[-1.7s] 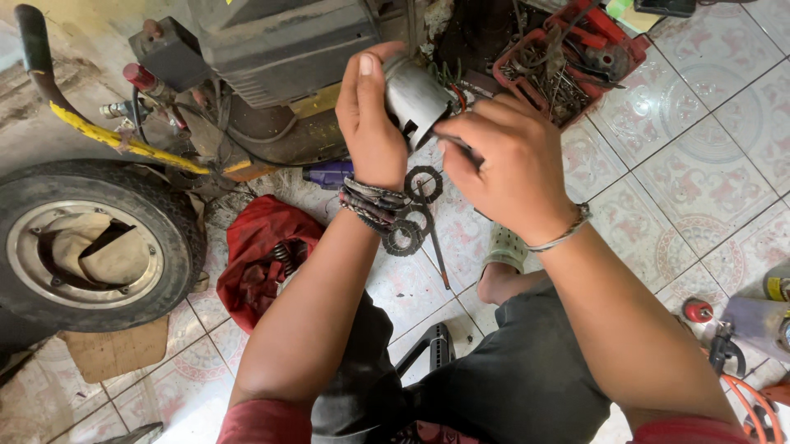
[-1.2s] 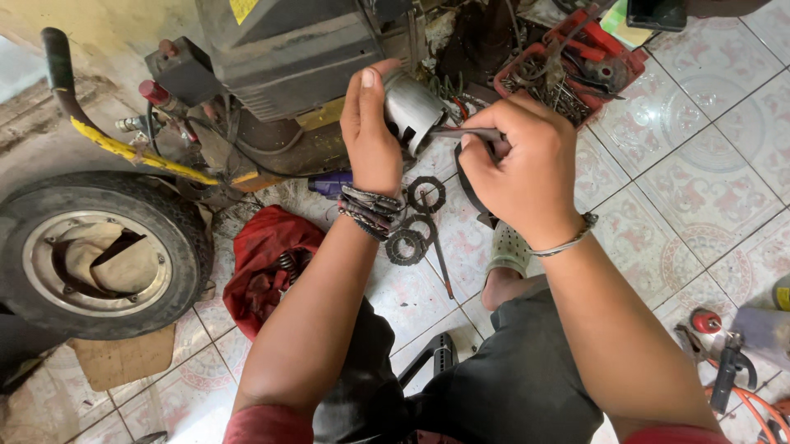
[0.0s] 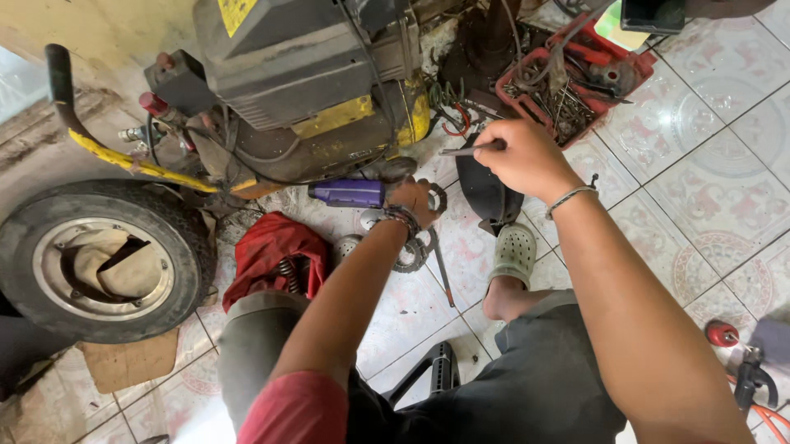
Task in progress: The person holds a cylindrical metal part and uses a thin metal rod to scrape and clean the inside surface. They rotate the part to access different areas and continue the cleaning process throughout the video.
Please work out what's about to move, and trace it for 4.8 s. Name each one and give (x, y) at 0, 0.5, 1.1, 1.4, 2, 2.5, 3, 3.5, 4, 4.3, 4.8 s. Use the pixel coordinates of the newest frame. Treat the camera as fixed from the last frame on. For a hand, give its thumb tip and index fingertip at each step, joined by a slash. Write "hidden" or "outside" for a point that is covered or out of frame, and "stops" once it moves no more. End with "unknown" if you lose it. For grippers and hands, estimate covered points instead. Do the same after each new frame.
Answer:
grey metal piston: (369, 220) (369, 220) (369, 220) (372, 221) (373, 218) (368, 204) (425, 130) (481, 135) (454, 104) (482, 106) (462, 111)
short metal scraper: (473, 149) (429, 168) (429, 174) (425, 172) (428, 173) (446, 169) (492, 124) (483, 95) (472, 58) (510, 48) (499, 44)
left hand: (440, 205)/(421, 201) (428, 244)/(428, 237) (419, 238)/(404, 211) (382, 233)/(365, 222) (382, 229)/(366, 215) (380, 213)/(360, 201) (431, 138)/(420, 91) (513, 155)/(504, 73) (481, 117)/(447, 47) (327, 69)/(360, 34) (325, 70)/(369, 27)
right hand: (485, 154)/(473, 149) (438, 168)/(433, 171) (437, 172)/(432, 177) (432, 174)/(427, 177) (439, 172)/(431, 178) (452, 174)/(450, 172) (490, 133)/(491, 125) (488, 108)/(475, 102) (475, 78)/(461, 83) (517, 68)/(504, 72) (510, 66)/(491, 74)

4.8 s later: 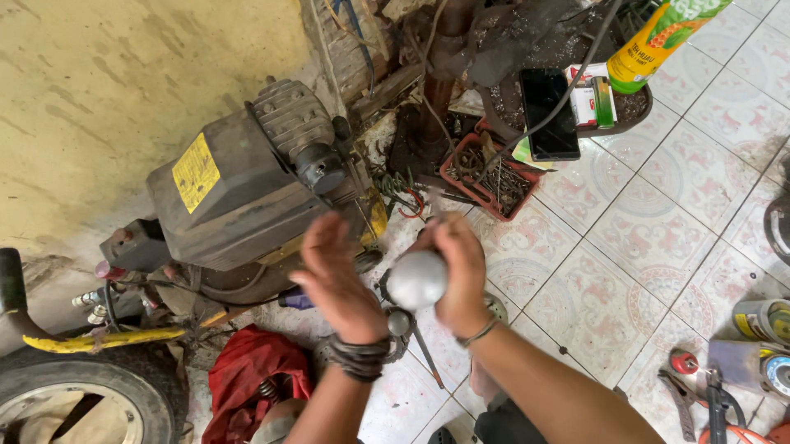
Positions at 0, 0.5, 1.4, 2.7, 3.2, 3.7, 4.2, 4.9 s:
grey metal piston: (417, 279) (400, 305) (403, 267) (405, 264) (316, 274) (336, 283) (357, 266) (382, 285)
short metal scraper: (437, 207) (405, 231) (412, 199) (444, 207) (449, 224) (428, 262) (449, 296) (462, 298)
left hand: (290, 278)/(322, 212) (325, 285)/(365, 238) (354, 246)/(395, 226) (438, 268)/(406, 226) (279, 240)/(325, 238) (298, 256)/(345, 248) (323, 249)/(375, 230) (346, 269)/(392, 244)
right hand: (450, 227)/(435, 229) (412, 248)/(402, 251) (418, 215)/(407, 226) (442, 225)/(430, 226) (458, 237)/(451, 229) (442, 269)/(439, 257) (454, 288)/(459, 275) (477, 289)/(476, 280)

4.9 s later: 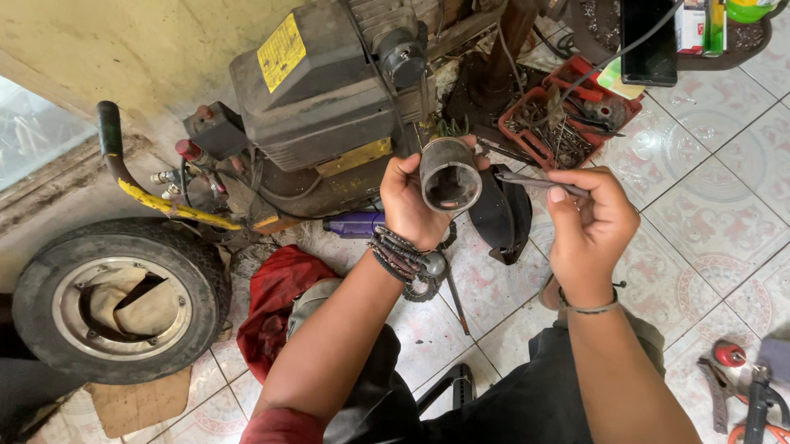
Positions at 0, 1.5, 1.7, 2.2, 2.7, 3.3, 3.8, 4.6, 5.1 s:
grey metal piston: (451, 176) (409, 169) (408, 153) (403, 163) (420, 177) (439, 181) (435, 176) stops
short metal scraper: (541, 184) (454, 268) (462, 273) stops
long thin hacksaw blade: (454, 294) (454, 294) (472, 282) (501, 177) (551, 156) (590, 250) (529, 327) (509, 347) (496, 328)
left hand: (415, 159)/(464, 141) (386, 142)/(423, 137) (383, 128)/(414, 115) (361, 139)/(394, 124) (376, 153)/(414, 142) (407, 149)/(450, 149) (408, 150)/(453, 140) (405, 149)/(444, 141) (401, 151)/(437, 141)
right hand: (553, 186)/(553, 177) (449, 285)/(454, 287) (470, 292)/(473, 293) (524, 203)/(512, 197) (552, 174)/(552, 212) (552, 233)/(566, 227) (478, 254)/(462, 248) (470, 257)/(444, 253) (461, 255)/(432, 259)

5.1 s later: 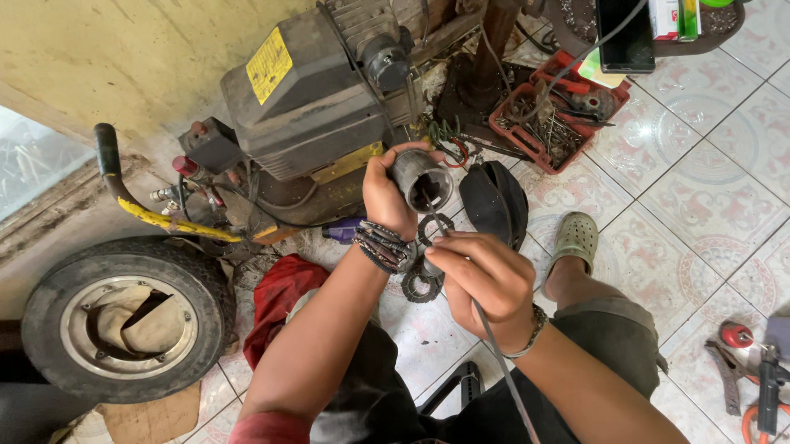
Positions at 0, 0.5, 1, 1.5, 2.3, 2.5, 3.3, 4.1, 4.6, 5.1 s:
grey metal piston: (422, 181) (425, 181) (430, 185) (426, 183) (430, 187) (429, 190) (428, 188) (429, 188) (435, 184) (443, 208)
long thin hacksaw blade: (480, 314) (493, 321) (487, 310) (485, 309) (507, 301) (527, 293) (548, 294) (528, 303) (544, 299) (560, 273)
left hand: (391, 156)/(426, 144) (401, 153)/(431, 150) (409, 152)/(432, 147) (410, 152)/(441, 148) (416, 156)/(449, 160) (422, 156)/(458, 164) (418, 155)/(458, 165) (418, 157)/(456, 163) (423, 149)/(450, 174) (442, 175)/(442, 192)
right hand: (452, 251)/(424, 258) (460, 240)/(429, 235) (460, 243)/(430, 236) (458, 241)/(433, 240) (470, 238)/(441, 244) (485, 229)/(454, 231) (505, 232)/(477, 235) (486, 235)/(459, 240) (501, 233)/(471, 235) (505, 226)/(477, 213)

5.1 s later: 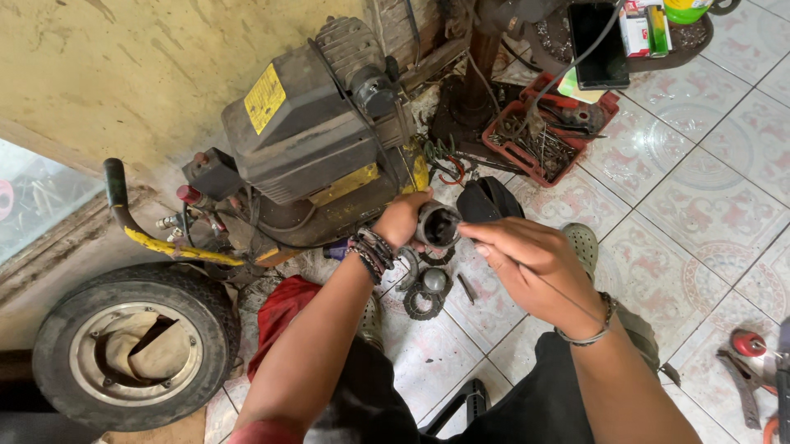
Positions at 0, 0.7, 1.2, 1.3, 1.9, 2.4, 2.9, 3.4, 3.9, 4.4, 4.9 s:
long thin hacksaw blade: (543, 284) (532, 283) (535, 282) (557, 288) (531, 288) (556, 289) (546, 289) (546, 287) (499, 304) (555, 280) (552, 273)
left hand: (434, 193)/(436, 209) (437, 187)/(442, 215) (439, 186)/(439, 220) (433, 180)/(445, 220) (443, 188)/(453, 234) (452, 200)/(449, 235) (441, 193)/(443, 233) (443, 186)/(451, 219) (430, 173)/(453, 208) (425, 170)/(448, 207) (423, 174)/(444, 210)
right hand: (488, 241)/(461, 229) (486, 239)/(464, 223) (485, 237)/(459, 223) (494, 239)/(467, 224) (481, 243)/(456, 237) (492, 244)/(464, 230) (480, 246)/(457, 237) (485, 237)/(457, 229) (459, 258)/(432, 252) (485, 238)/(462, 224) (483, 234)/(463, 222)

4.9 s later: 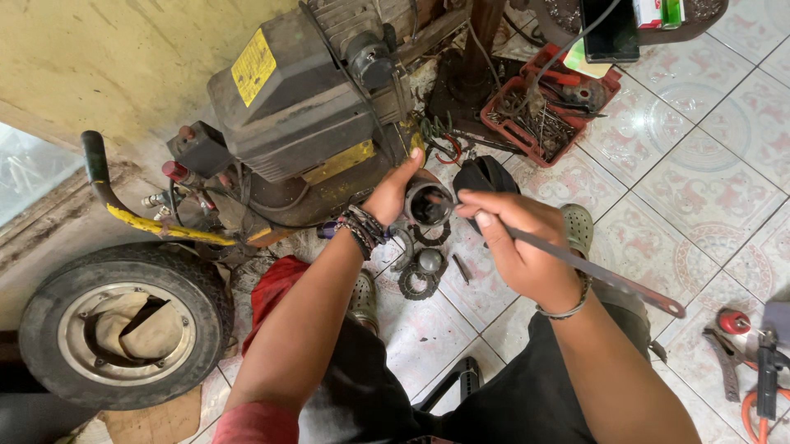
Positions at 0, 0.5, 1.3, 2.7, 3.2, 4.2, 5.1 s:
grey metal piston: (428, 201) (436, 202) (443, 196) (435, 209) (440, 213) (440, 198) (449, 190)
long thin hacksaw blade: (555, 252) (540, 271) (547, 277) (552, 269) (538, 275) (542, 263) (548, 288)
left hand: (421, 150)/(442, 188) (432, 151)/(453, 178) (425, 151)/(449, 174) (434, 157)/(450, 184) (439, 160)/(449, 192) (434, 154)/(446, 183) (429, 147)/(453, 158)
right hand: (485, 211)/(464, 199) (485, 212)/(461, 201) (487, 216)/(457, 206) (489, 213)/(460, 211) (479, 227)/(449, 225) (483, 213)/(457, 206) (500, 219)/(480, 202)

